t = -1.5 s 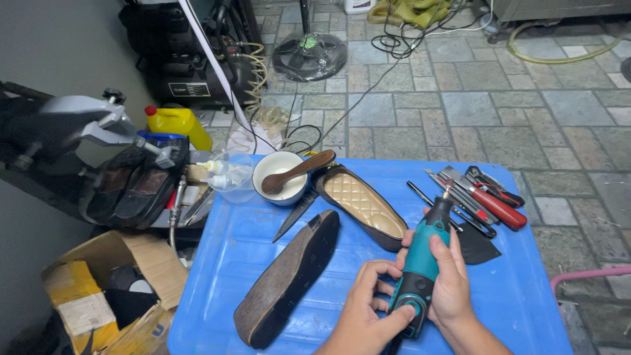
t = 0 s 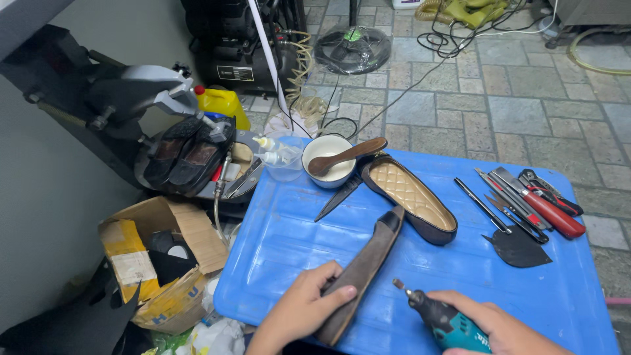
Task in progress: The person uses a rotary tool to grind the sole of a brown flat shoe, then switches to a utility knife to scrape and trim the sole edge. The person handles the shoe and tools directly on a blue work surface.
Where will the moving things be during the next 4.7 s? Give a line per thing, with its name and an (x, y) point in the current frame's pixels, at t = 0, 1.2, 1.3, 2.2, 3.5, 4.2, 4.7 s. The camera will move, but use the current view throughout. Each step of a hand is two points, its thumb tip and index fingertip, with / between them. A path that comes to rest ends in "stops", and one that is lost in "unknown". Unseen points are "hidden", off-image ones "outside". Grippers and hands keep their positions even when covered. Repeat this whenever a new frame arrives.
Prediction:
teal rotary tool: (452, 326) (438, 342) (441, 337) (431, 343) stops
brown flat shoe: (363, 273) (373, 269) (373, 268) (374, 263) stops
left hand: (352, 289)/(340, 288) (365, 295)/(369, 275) (366, 294)/(369, 273) (368, 294)/(375, 283) (370, 293)/(371, 268) stops
right hand: (449, 352)/(428, 302) outside/(411, 316) outside/(421, 311) outside/(405, 318) outside/(409, 319) outside/(409, 316) outside/(407, 316)

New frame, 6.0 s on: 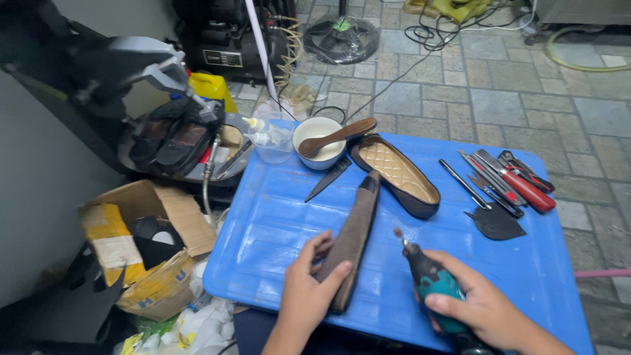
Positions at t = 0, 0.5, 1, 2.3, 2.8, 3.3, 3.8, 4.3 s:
teal rotary tool: (436, 288) (454, 269) (441, 267) (413, 316) (402, 308) (394, 311) stops
left hand: (345, 264)/(330, 236) (431, 338)/(417, 294) (430, 331)/(430, 294) (346, 264)/(346, 244) (342, 261)/(345, 239) (341, 260)/(345, 241) stops
right hand: (428, 299)/(415, 257) (463, 239)/(450, 211) (444, 249)/(438, 218) (405, 344)/(394, 294) (392, 333)/(381, 289) (385, 337)/(377, 285) stops

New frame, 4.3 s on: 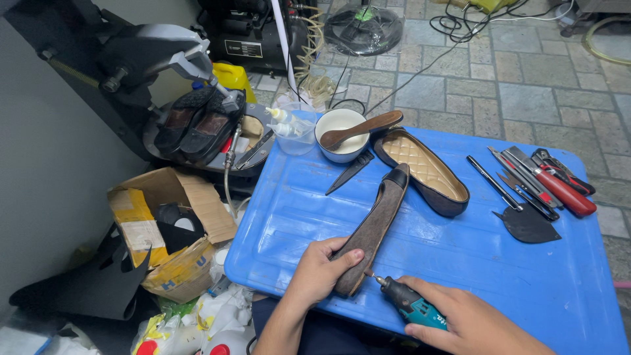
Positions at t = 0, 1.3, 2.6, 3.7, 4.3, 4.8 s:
teal rotary tool: (417, 309) (420, 320) (434, 312) (432, 316) (431, 317) (429, 320)
left hand: (361, 253)/(366, 240) (363, 254)/(370, 248) (370, 261)/(373, 250) (370, 262)/(373, 252) stops
right hand: (403, 330)/(397, 279) (416, 346)/(398, 298) (434, 338)/(411, 285) (435, 341)/(410, 290) (437, 342)/(411, 299) (436, 344)/(405, 298)

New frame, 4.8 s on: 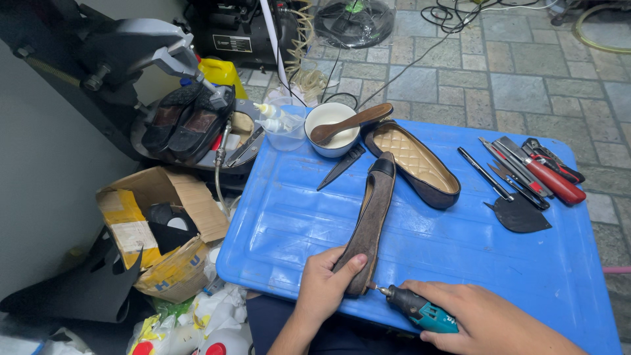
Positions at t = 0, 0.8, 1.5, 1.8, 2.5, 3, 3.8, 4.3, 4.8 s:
right hand: (430, 337)/(399, 291) (433, 335)/(405, 283) (436, 338)/(404, 295) (434, 332)/(408, 281) (435, 336)/(405, 286) (434, 338)/(404, 287) (433, 336)/(403, 285) (432, 335)/(403, 285) (431, 337)/(401, 290)

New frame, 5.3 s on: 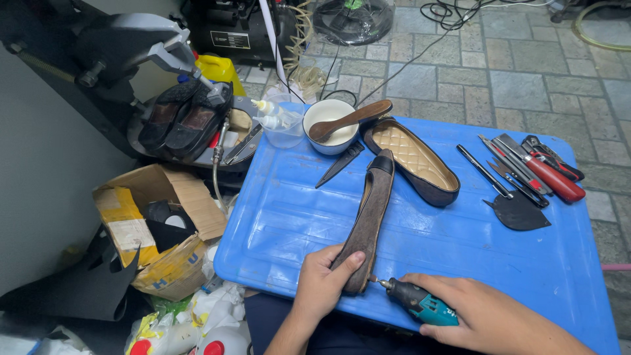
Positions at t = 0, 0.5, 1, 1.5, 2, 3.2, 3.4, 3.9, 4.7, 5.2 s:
right hand: (428, 334)/(404, 282) (432, 337)/(405, 289) (428, 329)/(405, 277) (427, 333)/(401, 281) (429, 334)/(400, 283) (440, 331)/(402, 285) stops

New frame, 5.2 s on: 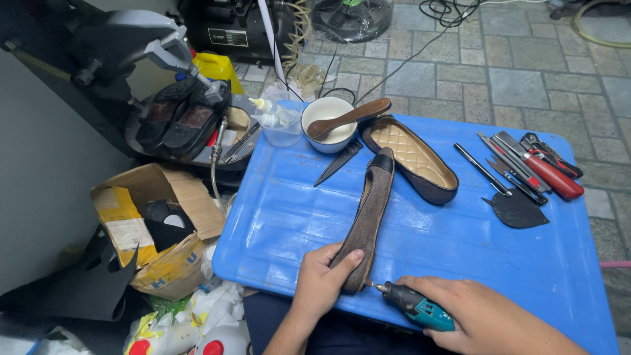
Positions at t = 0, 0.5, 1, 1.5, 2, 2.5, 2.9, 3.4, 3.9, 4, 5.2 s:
teal rotary tool: (421, 309) (420, 308) (418, 312) (427, 310) (484, 313) (456, 313) (429, 309) (433, 320) (428, 325) (426, 325) (423, 291)
brown flat shoe: (369, 219) (368, 219) (367, 218) (368, 220) (372, 228) (346, 214) (334, 216) (354, 225) (342, 232) (344, 231) (335, 223)
left hand: (359, 253)/(364, 247) (359, 252)/(364, 246) (359, 251)/(366, 249) (359, 253)/(364, 244) (376, 299)/(359, 260) (332, 270)/(315, 241) (327, 243)/(317, 243) (356, 245)/(347, 252) (342, 276)/(333, 277) (344, 276)/(331, 281) (343, 246)/(330, 258)
right hand: (438, 331)/(400, 285) (440, 330)/(402, 284) (432, 331)/(396, 289) (442, 334)/(400, 289) (482, 344)/(466, 286) (440, 338)/(434, 278) (424, 304)/(417, 275) (424, 328)/(418, 284) (430, 342)/(399, 292) (430, 343)/(399, 292) (432, 312)/(397, 261)

